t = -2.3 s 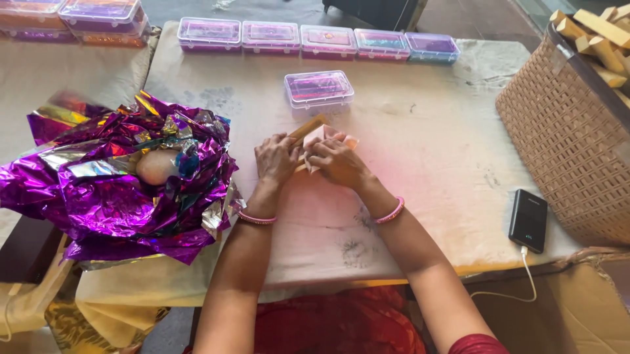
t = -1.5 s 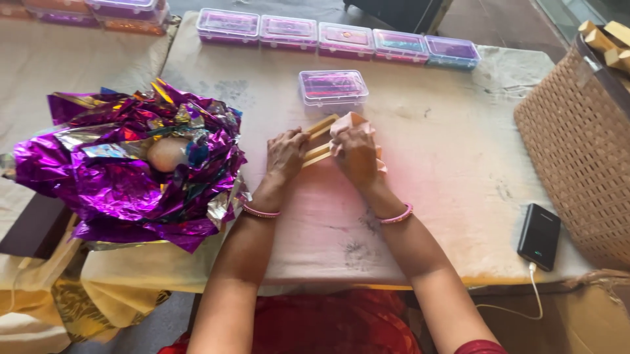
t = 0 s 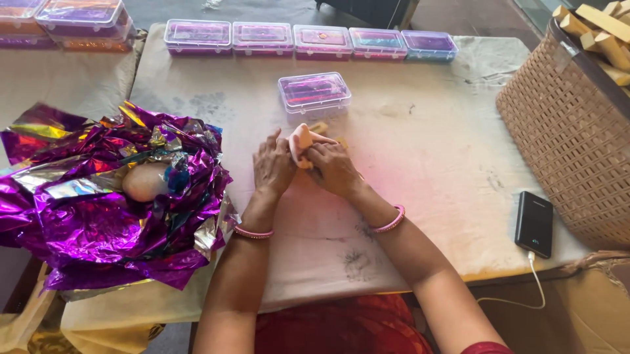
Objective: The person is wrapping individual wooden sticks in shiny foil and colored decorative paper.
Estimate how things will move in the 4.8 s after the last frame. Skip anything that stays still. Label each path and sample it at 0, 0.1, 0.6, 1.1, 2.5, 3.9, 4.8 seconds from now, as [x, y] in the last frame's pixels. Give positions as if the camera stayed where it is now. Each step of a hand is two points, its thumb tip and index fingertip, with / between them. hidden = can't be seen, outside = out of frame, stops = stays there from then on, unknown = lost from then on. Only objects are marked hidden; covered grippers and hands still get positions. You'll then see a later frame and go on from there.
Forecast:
peach cloth: [303, 143] [304, 137] [303, 130] [325, 123] [338, 114] [345, 114] [325, 129]
wooden stick: [320, 154] [319, 154] [317, 152] [315, 151] [322, 144] [334, 149] [334, 149]
left hand: [294, 151]/[288, 139] [296, 155]/[285, 138] [298, 154]/[300, 156] [299, 143]/[296, 123] [299, 143]/[294, 138] [295, 142]/[301, 124] [288, 125]/[298, 127]
right hand: [307, 165]/[304, 153] [310, 157]/[308, 146] [311, 154]/[303, 135] [323, 141]/[317, 125] [350, 116]/[350, 111] [314, 138]/[322, 115] [306, 157]/[299, 139]

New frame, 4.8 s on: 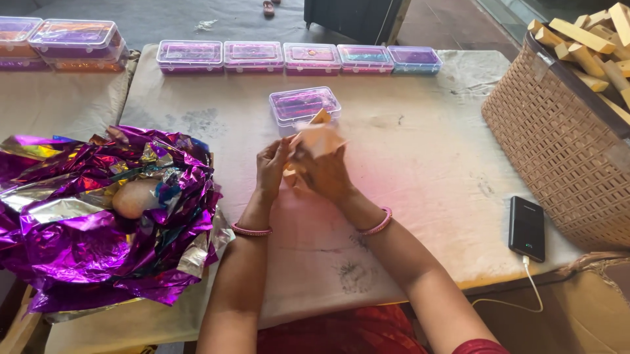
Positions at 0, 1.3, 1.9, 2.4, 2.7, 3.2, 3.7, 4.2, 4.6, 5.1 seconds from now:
peach cloth: [320, 143] [309, 138] [299, 165] [319, 158] [297, 176] [299, 170] [309, 171] [299, 171] [315, 154] [327, 152]
wooden stick: [309, 133] [306, 148] [300, 143] [311, 151] [300, 139] [293, 140] [264, 136] [279, 149] [300, 154] [309, 159]
wooden stick: [295, 174] [295, 174] [295, 174] [295, 174] [295, 174] [295, 174] [299, 162] [294, 144] [308, 149] [315, 169]
left hand: [283, 140]/[294, 141] [281, 143]/[301, 146] [283, 142]/[297, 134] [308, 153]/[315, 153] [284, 143]/[295, 136] [285, 145]/[294, 137] [266, 139]/[273, 134] [280, 144]/[283, 143] [311, 163]/[310, 146] [317, 169]/[320, 161]
right hand: [301, 171]/[294, 153] [295, 167]/[292, 150] [299, 176]/[297, 172] [318, 152]/[322, 143] [297, 176]/[291, 167] [303, 171]/[294, 161] [306, 169]/[308, 150] [302, 161]/[308, 154] [316, 155]/[311, 141] [329, 147]/[324, 134]

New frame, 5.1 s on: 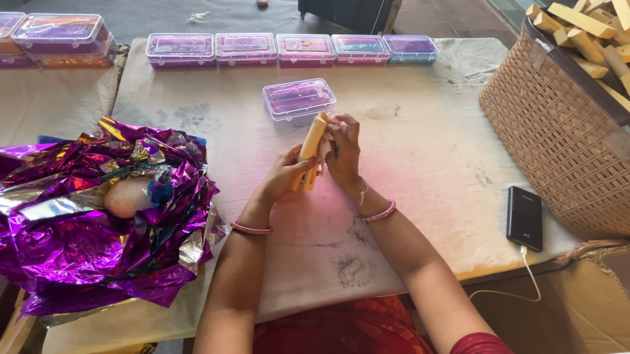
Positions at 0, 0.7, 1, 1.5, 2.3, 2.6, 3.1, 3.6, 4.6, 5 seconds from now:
peach cloth: [328, 143] [295, 156] [314, 127] [283, 164] [333, 148] [343, 144] [358, 133] [340, 144] [359, 136] [336, 148]
wooden stick: [309, 149] [265, 132] [305, 163] [256, 131] [308, 148] [304, 149] [312, 150] [313, 150] [314, 149] [307, 152]
wooden stick: [315, 160] [272, 128] [309, 167] [262, 130] [310, 151] [305, 152] [313, 153] [314, 152] [315, 152] hidden
left hand: [318, 160]/[320, 152] [271, 132]/[280, 127] [294, 141]/[309, 136] [243, 131]/[266, 131] [306, 158]/[297, 145] [305, 160]/[286, 130] [302, 163]/[294, 131] [299, 155]/[294, 121] [305, 165]/[293, 121] [296, 162]/[291, 121]
right hand: [329, 138]/[325, 124] [293, 168]/[290, 155] [304, 147]/[318, 115] [287, 179]/[280, 174] [331, 142]/[331, 135] [312, 148]/[308, 139] [325, 135]/[327, 131] [301, 152]/[298, 135] [336, 130]/[346, 112] [310, 148]/[311, 128]

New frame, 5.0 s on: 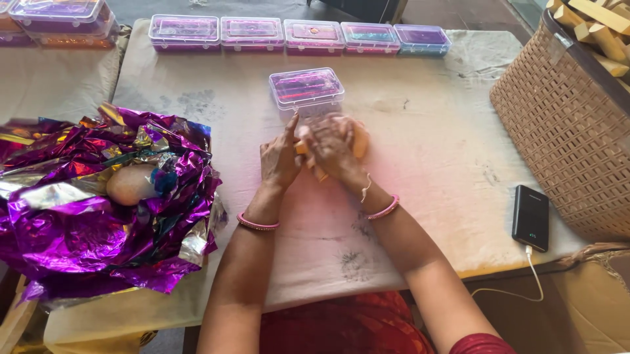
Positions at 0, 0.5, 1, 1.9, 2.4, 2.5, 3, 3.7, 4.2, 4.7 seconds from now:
peach cloth: [340, 141] [337, 137] [345, 137] [332, 139] [337, 135] [339, 137] [328, 130] [326, 130] [324, 133] [342, 123]
wooden stick: [310, 145] [309, 144] [309, 143] [307, 140] [316, 137] [318, 137] [327, 133] [328, 133] [327, 132] [317, 137]
wooden stick: hidden hidden hidden hidden hidden hidden hidden hidden [330, 135] [318, 140]
right hand: [313, 140]/[314, 120] [299, 154]/[297, 129] [312, 140]/[322, 115] [315, 141]/[312, 125] [298, 148]/[301, 126] [308, 138]/[314, 127] [298, 151]/[296, 129] [312, 142]/[311, 129] [298, 154]/[294, 136] [324, 138]/[324, 123]

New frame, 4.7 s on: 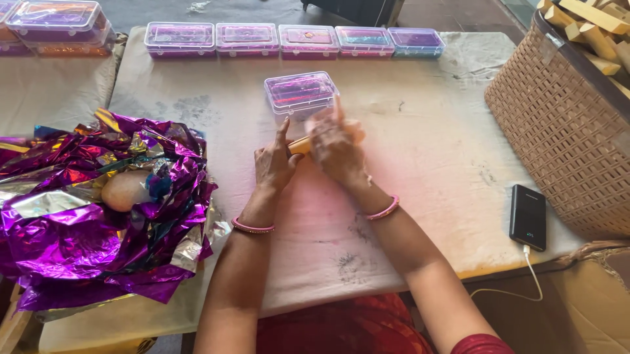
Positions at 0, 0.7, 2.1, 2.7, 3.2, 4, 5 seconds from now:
peach cloth: [335, 128] [330, 140] [343, 136] [350, 126] [324, 128] [328, 143] [322, 139]
wooden stick: [310, 143] [318, 142] [316, 131] [327, 151] [328, 161] [328, 178] [324, 177]
wooden stick: [311, 146] [316, 154] [320, 133] [329, 152] [324, 163] [316, 179] [312, 177]
left hand: [304, 157]/[285, 118] [311, 163]/[306, 135] [311, 143]/[314, 128] [318, 149]/[326, 140] [367, 164]/[370, 138] unknown
right hand: [317, 144]/[317, 129] [320, 136]/[325, 133] [356, 117]/[350, 112] [344, 121]/[346, 104] [318, 136]/[325, 118] [324, 144]/[327, 126] [321, 142]/[323, 125]

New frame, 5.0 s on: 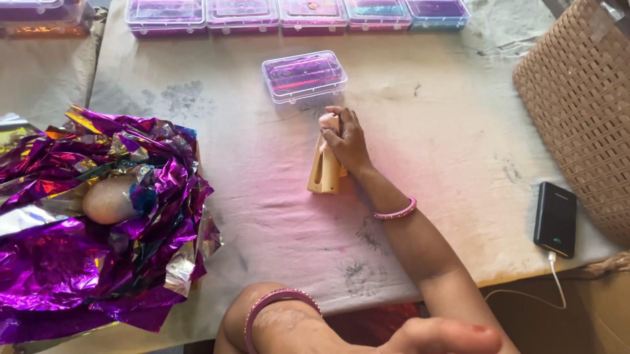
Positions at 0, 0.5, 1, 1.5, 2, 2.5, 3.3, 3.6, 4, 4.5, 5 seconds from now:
peach cloth: [329, 125] [331, 119] [329, 120] [339, 115] [330, 108] [340, 109] [337, 119] [354, 118] [301, 134] [328, 118] [350, 117]
wooden stick: [330, 165] [332, 162] [329, 164] [328, 154] [321, 147] [315, 142] [322, 148] [336, 133] [316, 115] [310, 121] [328, 145]
wooden stick: [317, 165] [318, 161] [316, 162] [318, 151] hidden hidden [326, 153] [333, 141] [319, 116] [313, 122] [337, 149]
right hand: [327, 128]/[330, 109] [329, 127]/[332, 107] [326, 127]/[329, 108] [335, 116]/[335, 102] [338, 105]/[347, 87] [306, 134]/[303, 111] [320, 136]/[317, 123] [366, 104]/[360, 97] [289, 161]/[282, 138] [333, 122]/[338, 98] [348, 114]/[360, 88]

